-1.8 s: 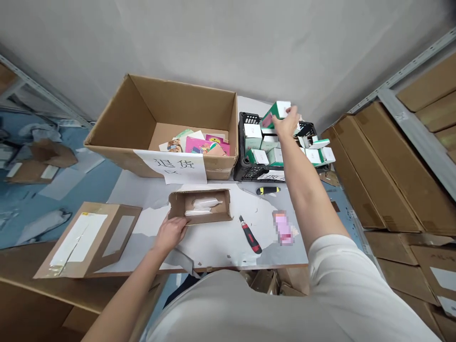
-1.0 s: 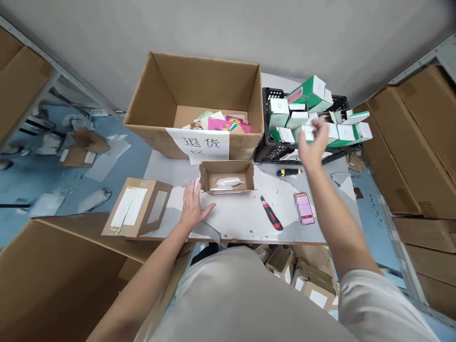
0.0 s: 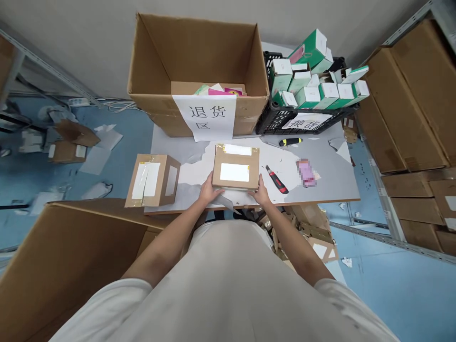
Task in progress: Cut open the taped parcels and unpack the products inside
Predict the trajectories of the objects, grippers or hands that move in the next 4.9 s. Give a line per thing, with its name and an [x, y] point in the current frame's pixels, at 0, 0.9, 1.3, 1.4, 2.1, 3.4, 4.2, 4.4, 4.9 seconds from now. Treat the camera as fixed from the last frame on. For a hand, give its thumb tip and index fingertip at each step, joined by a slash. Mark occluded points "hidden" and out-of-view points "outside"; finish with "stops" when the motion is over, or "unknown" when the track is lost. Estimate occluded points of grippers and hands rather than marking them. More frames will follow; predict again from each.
opened cardboard parcel with white labels: [236, 167] [291, 204] [328, 247] [330, 249] [330, 269] [330, 269] [330, 269] [330, 269] hidden
left hand: [224, 190]/[215, 171] [258, 210]/[262, 204] unknown
right hand: [246, 191]/[257, 175] [299, 234]/[313, 231] [333, 287]/[346, 281] [333, 291]/[348, 286] [339, 331]/[340, 328] [316, 205]/[323, 198] [304, 186]/[307, 180] [301, 182]/[305, 178] [262, 183]/[258, 175]

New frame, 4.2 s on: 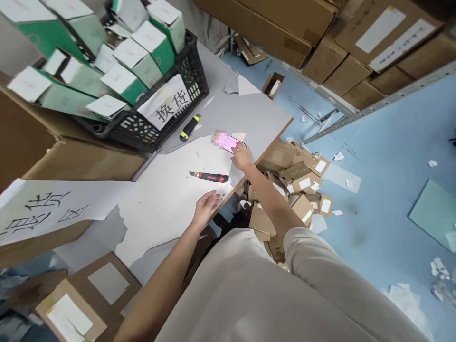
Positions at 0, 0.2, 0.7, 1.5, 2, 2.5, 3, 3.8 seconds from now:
small taped cardboard parcel with white labels: [87, 302] [87, 302] [87, 302] [73, 325] [135, 244] [160, 223] [163, 218] [165, 224]
left hand: [218, 196]/[218, 193] [203, 195]/[205, 194] [169, 254]/[169, 248] outside [110, 289]/[110, 270] [156, 257]/[137, 247] [163, 254]/[151, 243] [155, 256]/[144, 247]
right hand: [233, 159]/[232, 150] [230, 156]/[231, 148] [189, 200]/[181, 195] [53, 309]/[64, 287] [151, 252]/[155, 230] [184, 227]/[180, 204] [191, 222]/[182, 204] [182, 221]/[182, 206]

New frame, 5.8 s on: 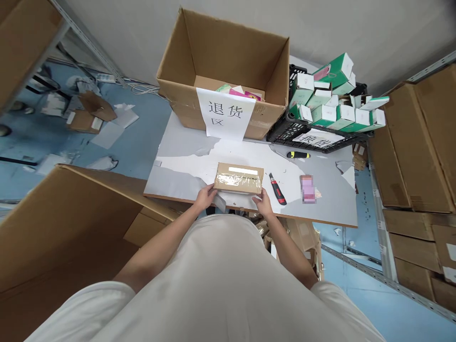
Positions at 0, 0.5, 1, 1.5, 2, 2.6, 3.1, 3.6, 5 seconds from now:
red and black utility knife: [277, 189] [277, 189] [277, 189] [277, 189] [275, 185] [246, 174] [238, 173] [239, 173] [272, 188]
left hand: [217, 191]/[218, 184] [220, 189]/[218, 179] [217, 200]/[219, 191] [224, 188]/[219, 178] [224, 181]/[217, 171] [231, 190]/[236, 183] [230, 190]/[236, 183] [229, 190]/[235, 182] [244, 190]/[244, 163]
right hand: [253, 197]/[257, 186] [257, 194]/[261, 185] [254, 203]/[256, 193] [259, 193]/[263, 182] [270, 192]/[276, 185] [251, 179]/[244, 167] [244, 178]/[231, 170] [245, 177]/[231, 170] [275, 193]/[276, 182]

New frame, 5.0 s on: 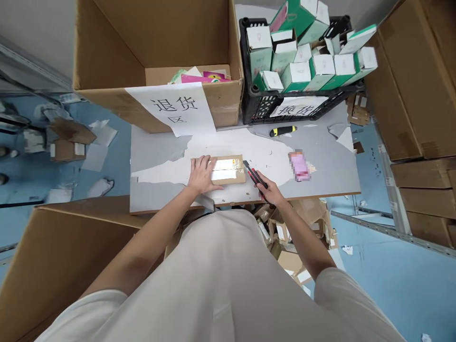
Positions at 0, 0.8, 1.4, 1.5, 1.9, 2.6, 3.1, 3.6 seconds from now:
small taped cardboard parcel with white labels: [219, 170] [220, 170] [219, 169] [220, 170] [218, 168] [205, 177] stops
red and black utility knife: [256, 178] [262, 190] [248, 167] [241, 161] [245, 181] [241, 168] [246, 187] [249, 185]
left hand: [223, 189]/[217, 159] [224, 186]/[218, 159] [198, 175]/[198, 173] [203, 185]/[203, 185] [205, 174]/[199, 161] [192, 191]/[179, 177] [208, 194]/[201, 166] [207, 194]/[202, 166]
right hand: [257, 184]/[257, 171] [266, 199]/[260, 186] [246, 167]/[246, 165] [240, 161]/[241, 159] [242, 185]/[245, 182] [241, 172]/[245, 168] [244, 191]/[249, 175] [251, 195]/[248, 179]

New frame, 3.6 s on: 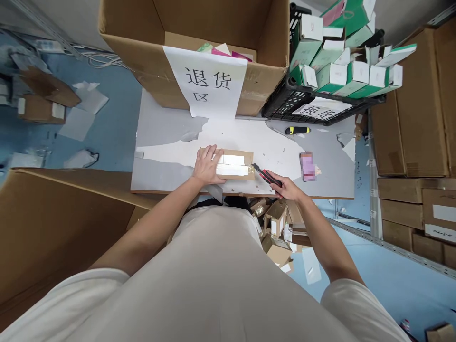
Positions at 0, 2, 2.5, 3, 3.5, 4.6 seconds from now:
small taped cardboard parcel with white labels: [228, 164] [235, 165] [235, 164] [237, 172] [236, 171] [240, 168]
red and black utility knife: [269, 177] [265, 164] [264, 177] [268, 165] [236, 172] [290, 182]
left hand: [224, 180]/[223, 151] [214, 172]/[212, 162] [213, 181]/[212, 171] [228, 185]/[230, 179] [227, 186]/[231, 182] [232, 184]/[233, 177]
right hand: [270, 186]/[266, 171] [258, 171]/[261, 169] [255, 186]/[260, 183] [262, 172]/[267, 164] [240, 178]/[228, 168] [294, 192]/[294, 177]

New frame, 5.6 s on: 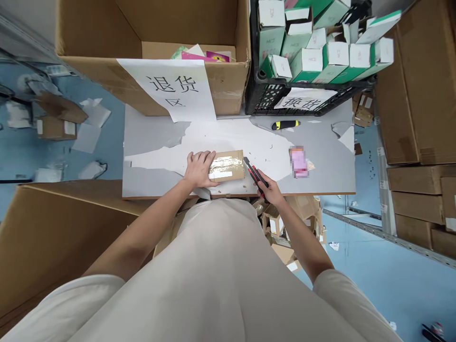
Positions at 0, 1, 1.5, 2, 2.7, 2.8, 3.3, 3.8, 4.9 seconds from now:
small taped cardboard parcel with white labels: [219, 166] [216, 163] [221, 156] [219, 158] [219, 156] [220, 157] [219, 159] stops
red and black utility knife: [256, 175] [246, 164] [250, 160] [252, 165] [254, 172] [257, 172] [254, 174] [255, 186] [259, 163]
left hand: [218, 184]/[215, 153] [193, 160]/[194, 158] [211, 163]/[202, 150] [199, 164]/[192, 156] [219, 175]/[217, 143] [219, 174]/[217, 143] [218, 175]/[218, 145] [217, 177]/[218, 146] [208, 186]/[212, 170]
right hand: [258, 181]/[257, 169] [247, 166]/[248, 164] [247, 166]/[250, 162] unknown

